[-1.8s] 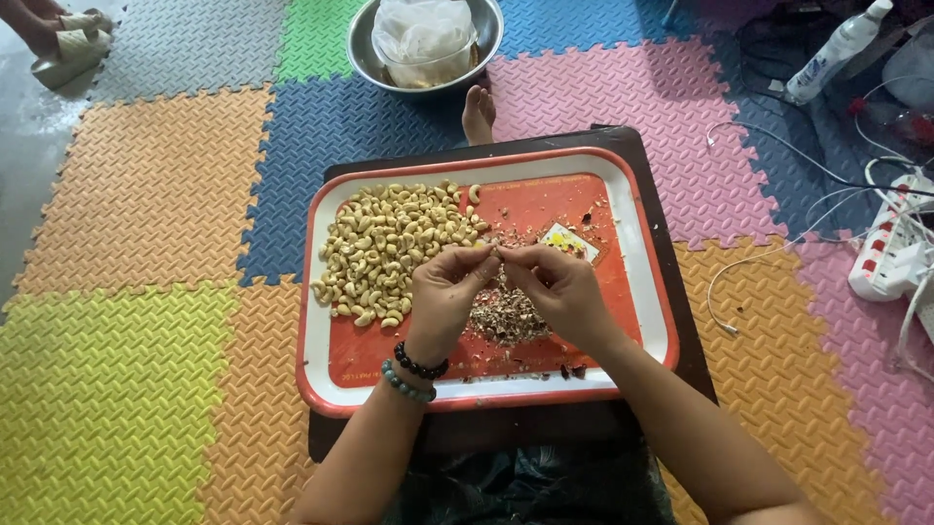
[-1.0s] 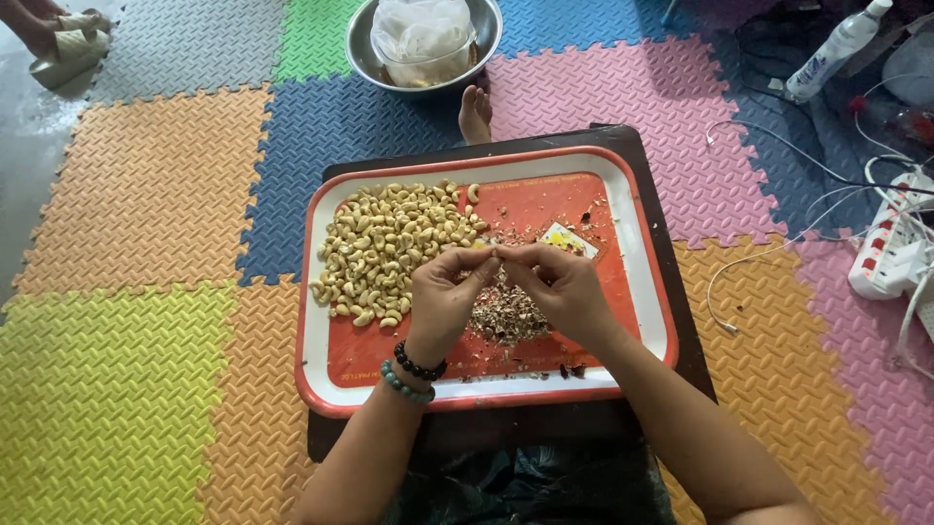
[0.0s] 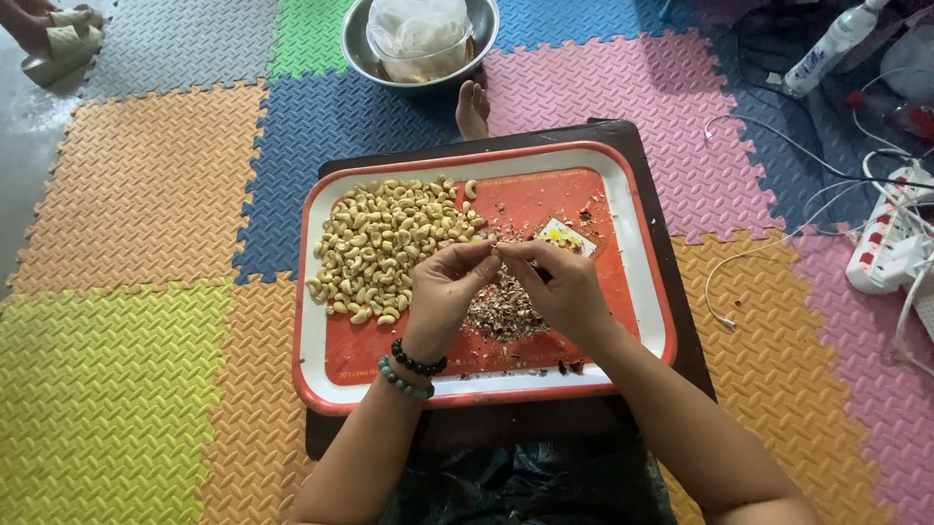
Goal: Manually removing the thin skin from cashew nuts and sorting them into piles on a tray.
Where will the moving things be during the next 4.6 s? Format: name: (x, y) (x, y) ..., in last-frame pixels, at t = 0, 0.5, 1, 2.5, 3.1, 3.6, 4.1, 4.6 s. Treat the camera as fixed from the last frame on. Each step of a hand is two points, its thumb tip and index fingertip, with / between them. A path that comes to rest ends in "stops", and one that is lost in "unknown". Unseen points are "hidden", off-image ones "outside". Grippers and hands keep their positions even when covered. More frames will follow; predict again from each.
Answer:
small black-handled peeling knife: (540, 271) (538, 270) (541, 272) (571, 252) (563, 233) (560, 252) stops
left hand: (498, 260)/(492, 245) (494, 252)/(496, 234) (500, 262)/(497, 245) (487, 253)/(480, 248) (455, 250)/(454, 248) (465, 267)/(464, 254) (509, 271)/(506, 262) (507, 273)/(512, 270)
right hand: (508, 252)/(498, 245) (505, 262)/(499, 235) (509, 255)/(500, 245) (541, 243)/(532, 226) (535, 240)/(530, 197) (533, 276)/(519, 225) (513, 274)/(514, 224) (518, 281)/(519, 225)

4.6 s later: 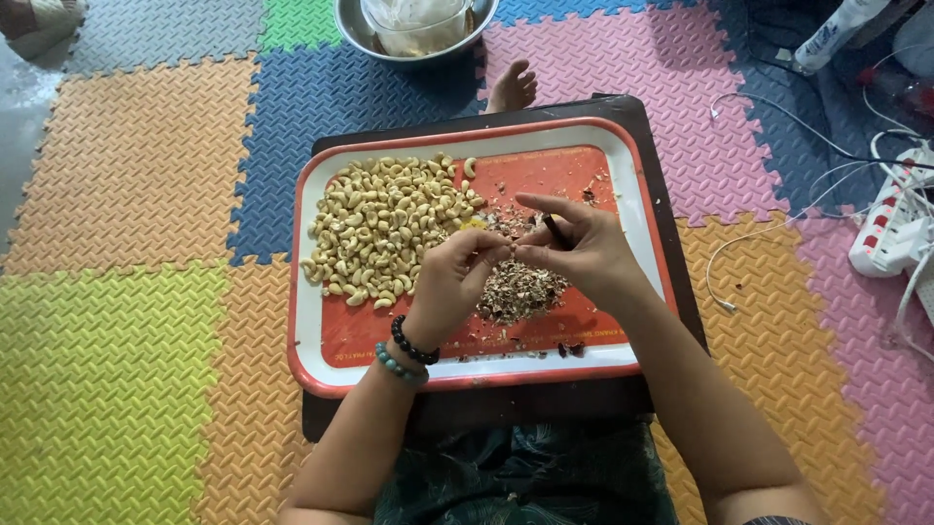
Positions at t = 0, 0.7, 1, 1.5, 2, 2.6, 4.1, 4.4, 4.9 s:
small black-handled peeling knife: (558, 233) (566, 239) (578, 231) (569, 229) (565, 238) (573, 229) (592, 212) (581, 224) (562, 261)
cashew nut: (512, 248) (518, 263) (530, 257) (512, 238) (512, 244) (502, 240) hidden hidden hidden
left hand: (503, 249)/(508, 247) (511, 263)/(510, 264) (491, 247)/(496, 245) (498, 245)/(502, 238) (510, 252)/(505, 245) (493, 240)/(490, 242) (436, 218)/(439, 212) (456, 232)/(455, 220) (397, 218)/(408, 208)
right hand: (514, 258)/(515, 200) (523, 274)/(517, 211) (542, 264)/(536, 206) (524, 246)/(532, 195) (517, 248)/(519, 205) (519, 249)/(532, 181) (574, 232)/(563, 190) (548, 247)/(543, 199) (538, 276)/(522, 234)

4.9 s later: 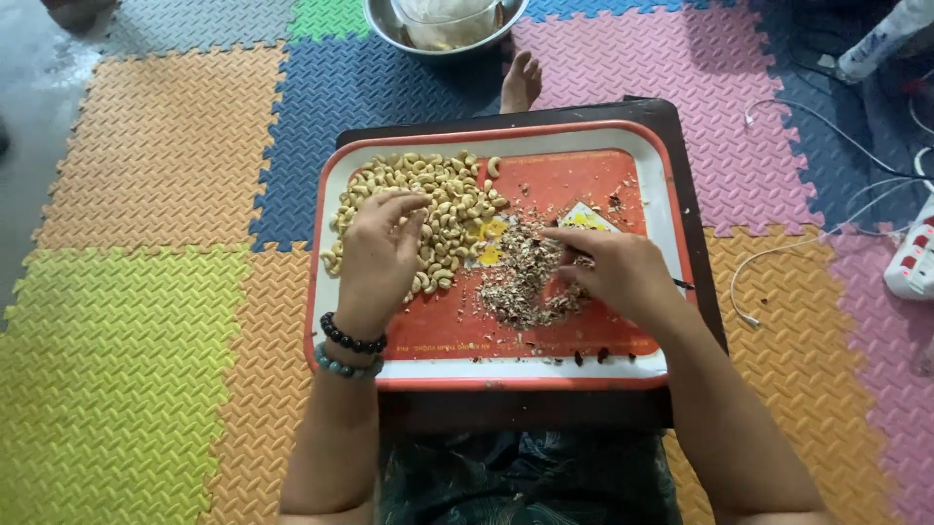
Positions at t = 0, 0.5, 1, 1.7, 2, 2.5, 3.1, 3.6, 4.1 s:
small black-handled peeling knife: (587, 261) (583, 249) (591, 240) (600, 231) (598, 233) (596, 231) (555, 261) (555, 264) (564, 257)
cashew nut: hidden hidden hidden hidden hidden hidden (495, 236) (497, 241) (494, 261)
left hand: (420, 212)/(431, 202) (475, 204)/(488, 184) (424, 227)/(434, 213) (381, 177)/(385, 171) (429, 175)/(440, 173) (412, 184)/(415, 181) (491, 236)/(497, 232) (494, 242)/(502, 237) (495, 268)/(497, 261)
right hand: (561, 275)/(546, 232) (556, 267)/(559, 241) (564, 254)/(568, 233) (576, 246)/(576, 226) (576, 244)/(581, 226) (567, 239)/(571, 218) (522, 253)/(509, 225) (517, 253)/(503, 236) (533, 239)/(518, 226)

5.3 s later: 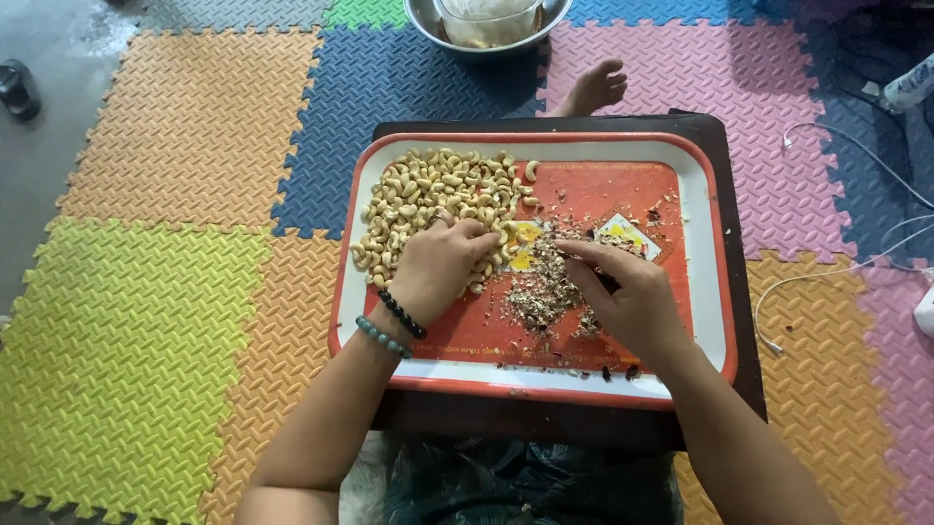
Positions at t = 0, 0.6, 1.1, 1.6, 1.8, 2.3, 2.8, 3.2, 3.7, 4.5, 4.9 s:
small black-handled peeling knife: (606, 279) (604, 275) (586, 288) (580, 282) (581, 282) (586, 281) (586, 276) (602, 274) (591, 282) (589, 280) (594, 272)
left hand: (480, 268)/(495, 242) (430, 255)/(434, 253) (412, 258)/(416, 249) (504, 278)/(498, 246) (479, 288)/(497, 252) (467, 299)/(467, 267) (451, 210)/(455, 204) (432, 194)/(437, 189) (401, 248)/(400, 240) (428, 245)/(423, 239) (506, 244)/(508, 232)
right hand: (570, 263)/(559, 244) (569, 262)/(561, 245) (555, 281)/(546, 265) (558, 282)/(548, 251) (556, 280)/(547, 250) (565, 279)/(553, 247) (564, 275)/(557, 246) (563, 272)/(567, 233) (571, 291)/(559, 233) (558, 285)/(550, 238) (568, 264)/(558, 227)

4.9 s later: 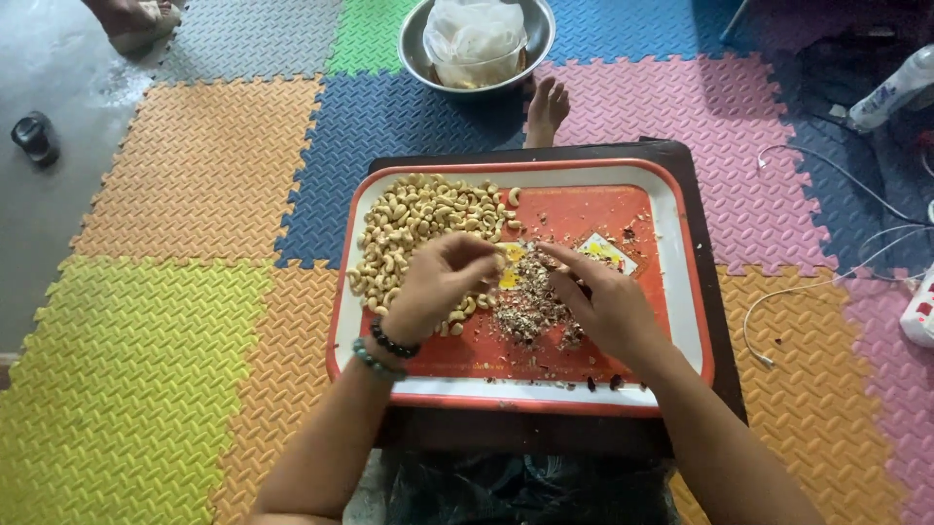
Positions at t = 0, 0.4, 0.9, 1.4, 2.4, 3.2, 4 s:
cashew nut: (499, 260) (530, 271) (531, 270) (531, 271) hidden hidden hidden
left hand: (497, 263)/(499, 251) (526, 277)/(529, 263) (528, 280)/(526, 259) (533, 282)/(528, 264) (442, 242)/(442, 220) (439, 242)/(450, 239) (529, 251)/(529, 240)
right hand: (554, 280)/(544, 245) (556, 273)/(543, 247) (551, 280)/(537, 259) (551, 284)/(534, 263) (559, 274)/(547, 260) (562, 273)/(547, 261) (563, 274)/(550, 254)

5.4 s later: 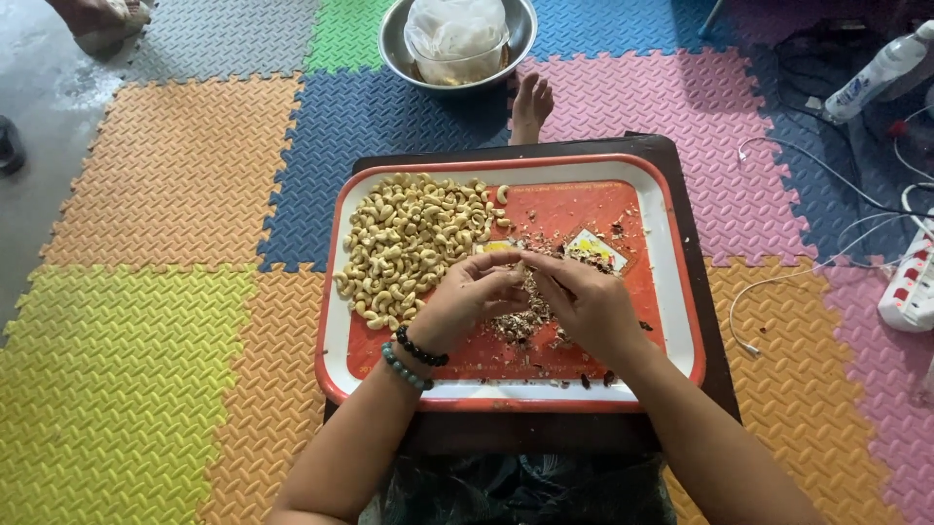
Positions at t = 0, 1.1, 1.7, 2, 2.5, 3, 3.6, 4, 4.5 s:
small black-handled peeling knife: (565, 290) (581, 277) stops
left hand: (515, 278)/(522, 258) (434, 279)/(439, 247) (434, 244)/(439, 243) (476, 309)/(486, 297) (371, 255)/(381, 251) (427, 222)/(426, 207) (434, 221)/(428, 190) (444, 246)/(441, 241) (389, 206)/(401, 197)
right hand: (539, 273)/(526, 255) (550, 261)/(541, 248) stops

